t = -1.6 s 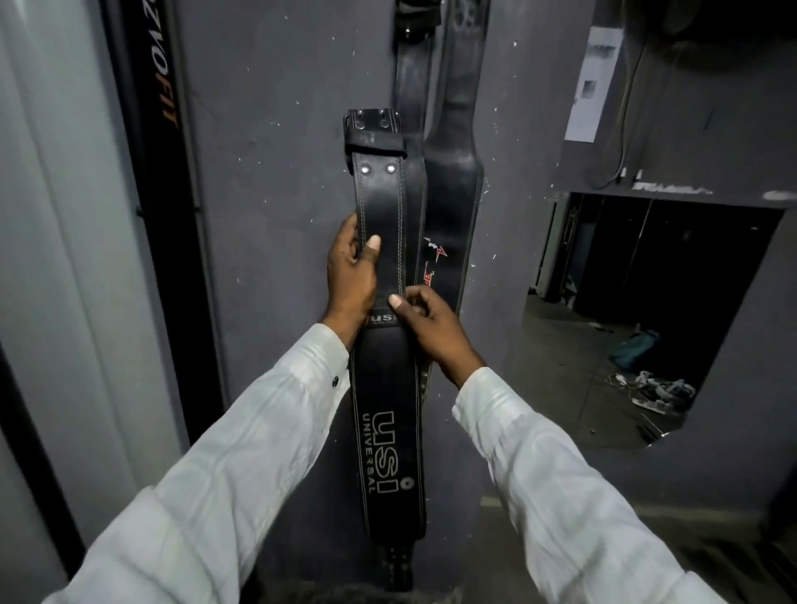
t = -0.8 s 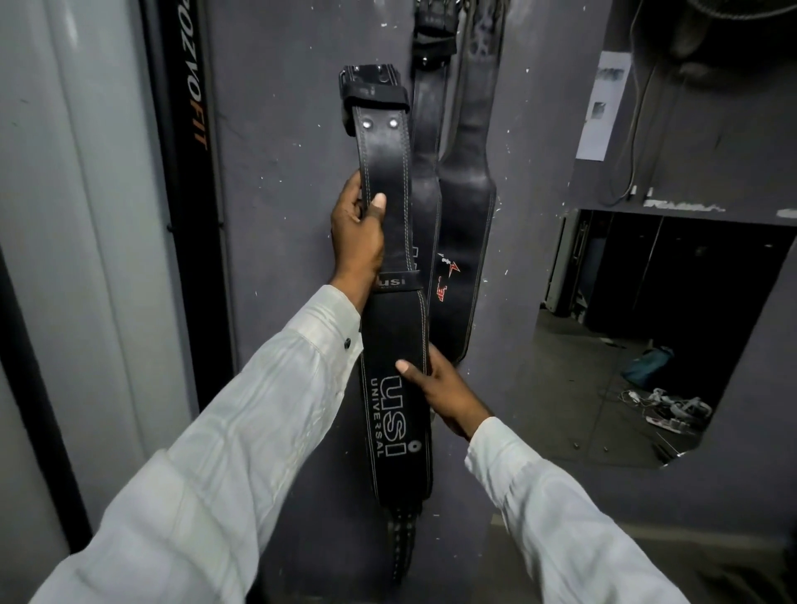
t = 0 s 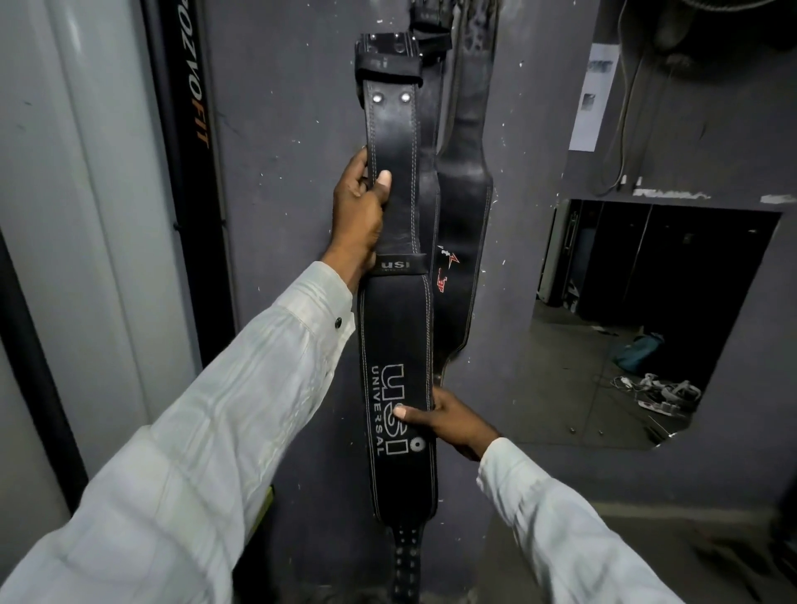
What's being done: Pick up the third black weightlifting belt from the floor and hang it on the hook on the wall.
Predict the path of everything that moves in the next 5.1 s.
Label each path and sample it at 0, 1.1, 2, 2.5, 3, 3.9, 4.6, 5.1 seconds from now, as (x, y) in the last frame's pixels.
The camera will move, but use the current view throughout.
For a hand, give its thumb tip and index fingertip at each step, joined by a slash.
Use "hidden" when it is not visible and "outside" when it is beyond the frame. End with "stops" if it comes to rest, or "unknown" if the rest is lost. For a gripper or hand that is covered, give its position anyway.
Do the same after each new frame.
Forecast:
black leather USI weightlifting belt: (397, 330) (418, 342) (402, 330) (402, 334) (406, 365) (423, 470) (380, 381) (371, 287)
left hand: (387, 186)/(384, 158) (399, 309)/(404, 298) (388, 381)/(390, 360) (386, 422)/(388, 398) (365, 309)/(379, 324) (411, 259)/(407, 249) (388, 209)/(355, 181) (373, 121)/(363, 103)
right hand: (396, 413)/(393, 395) (443, 237)/(450, 211) (442, 223)/(453, 194) (436, 228)/(446, 198) (433, 265)/(441, 240) (423, 313)/(420, 288) (402, 214)/(405, 203) (389, 123)/(399, 101)

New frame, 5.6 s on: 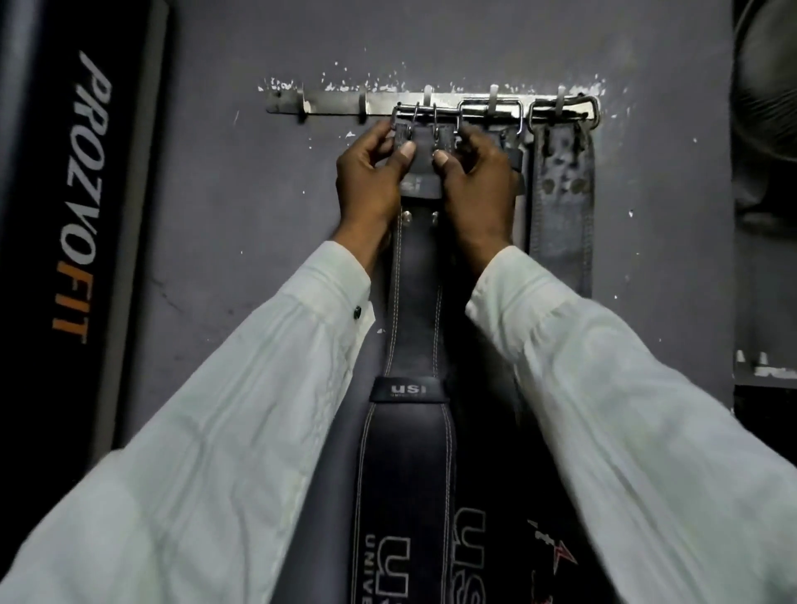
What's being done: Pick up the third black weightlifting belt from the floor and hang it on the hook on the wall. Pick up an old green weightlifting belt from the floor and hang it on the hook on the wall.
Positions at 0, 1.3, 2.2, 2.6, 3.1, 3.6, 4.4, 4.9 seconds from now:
black leather USI weightlifting belt: (405, 486) (398, 435) (405, 420) (410, 413) (409, 406) (409, 407) outside outside
left hand: (412, 156)/(388, 137) (380, 346)/(391, 341) (383, 495)/(378, 470) (389, 567)/(382, 529) outside/(373, 598) outside unknown
right hand: (437, 155)/(458, 129) (418, 374)/(428, 354) (403, 514)/(408, 495) (400, 583)/(409, 556) outside outside unknown

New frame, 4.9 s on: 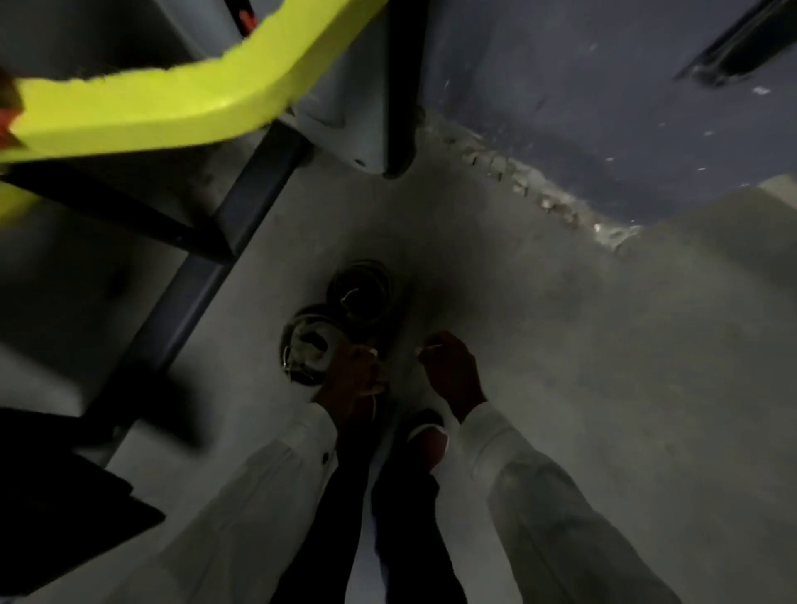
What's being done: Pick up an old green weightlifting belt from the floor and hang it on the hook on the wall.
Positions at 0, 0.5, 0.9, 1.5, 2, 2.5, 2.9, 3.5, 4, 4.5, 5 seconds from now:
old green weightlifting belt: (361, 293) (361, 293) (361, 308) (482, 319) hidden hidden hidden hidden hidden hidden hidden
left hand: (373, 356)/(379, 358) (347, 322)/(349, 313) (353, 318)/(350, 312) (451, 265)/(456, 260) unknown
right hand: (417, 351)/(425, 346) (363, 319)/(365, 310) (383, 313)/(387, 311) (500, 278)/(489, 281) unknown

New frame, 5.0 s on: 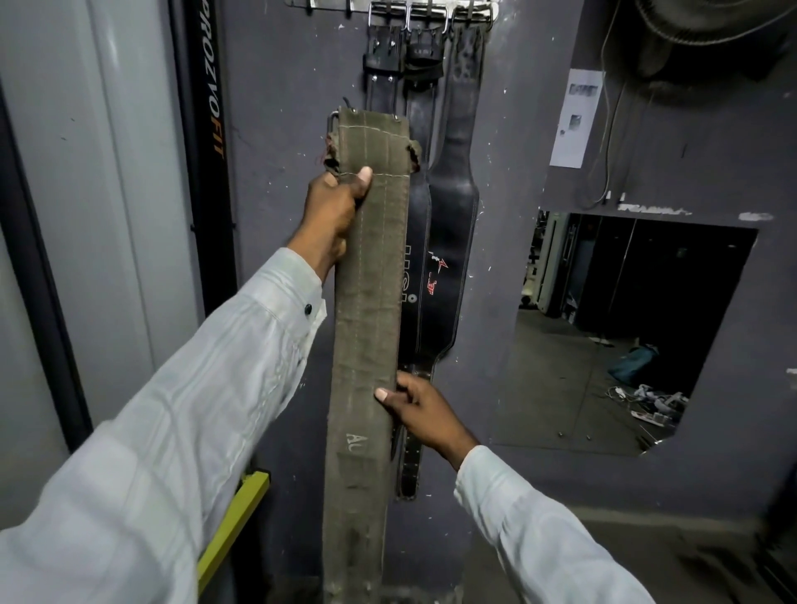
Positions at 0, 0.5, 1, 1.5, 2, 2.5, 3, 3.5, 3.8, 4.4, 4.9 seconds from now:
old green weightlifting belt: (364, 367) (395, 366) (407, 379) (392, 393) (381, 390) (381, 410) (387, 442) (417, 436) (400, 404) (342, 276) (346, 200)
left hand: (372, 173)/(370, 174) (414, 260)/(413, 244) (408, 329)/(411, 307) (399, 360)/(402, 340) (374, 412)/(382, 397) (367, 440)/(371, 443) (371, 213)/(384, 232) (400, 259)/(394, 247) (374, 251)/(364, 227) (331, 128)/(326, 117) (332, 19)/(332, 23)
right hand: (380, 389)/(372, 385) (444, 206)/(441, 206) (441, 213)/(440, 205) (433, 206)/(435, 194) (417, 209)/(417, 200) (416, 228)/(414, 218) (402, 274)/(398, 269) (437, 246)/(439, 255) (410, 249)/(428, 233) (362, 131)/(377, 119) (356, 17)/(362, 22)

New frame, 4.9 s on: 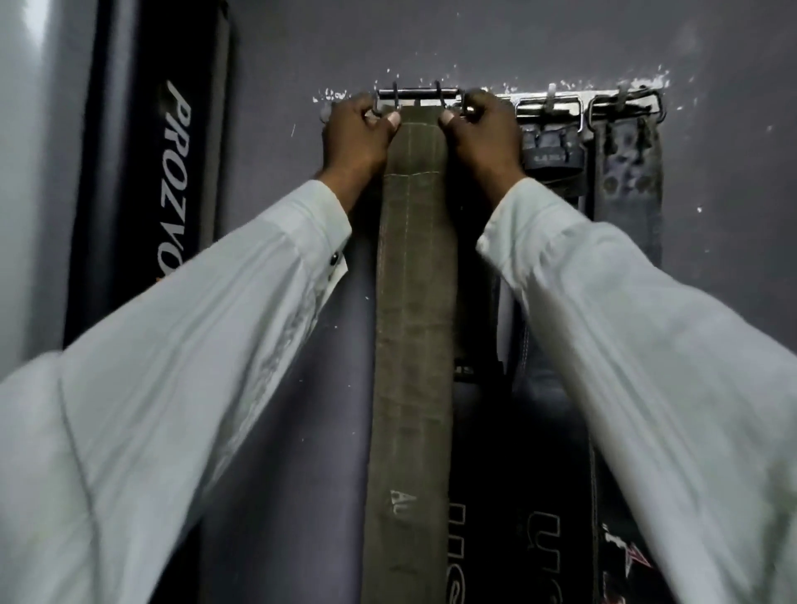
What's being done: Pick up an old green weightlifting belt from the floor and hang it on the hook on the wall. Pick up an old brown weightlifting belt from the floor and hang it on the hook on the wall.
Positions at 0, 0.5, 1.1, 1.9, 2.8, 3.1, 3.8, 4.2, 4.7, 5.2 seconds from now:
old green weightlifting belt: (411, 411) (400, 409) (390, 428) (392, 461) hidden hidden hidden hidden hidden hidden
left hand: (395, 120)/(393, 129) (396, 134)/(391, 137) (388, 306)/(384, 298) outside unknown
right hand: (437, 113)/(446, 118) (433, 141)/(449, 133) (419, 315)/(427, 296) outside unknown

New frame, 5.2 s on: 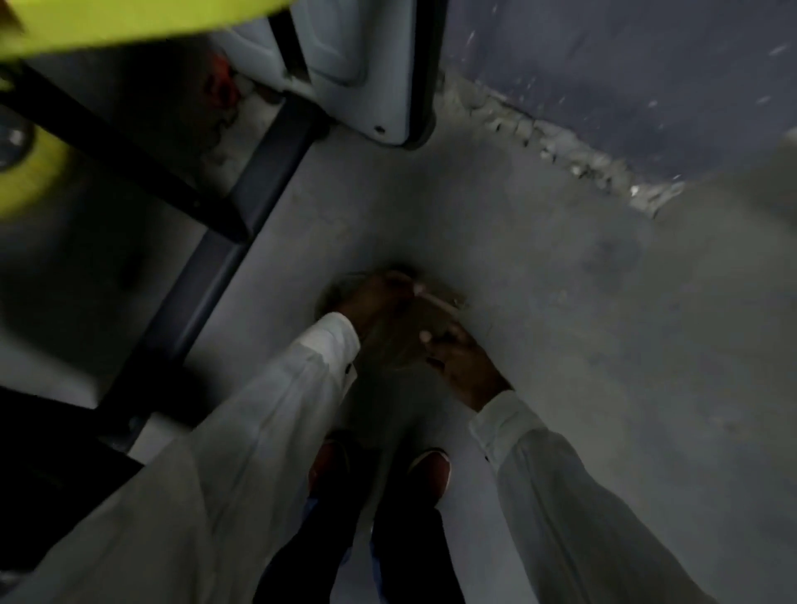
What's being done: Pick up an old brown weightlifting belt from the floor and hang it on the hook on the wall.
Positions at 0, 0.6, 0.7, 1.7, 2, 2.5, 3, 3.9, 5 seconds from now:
old brown weightlifting belt: (396, 326) outside hidden hidden hidden hidden hidden hidden hidden

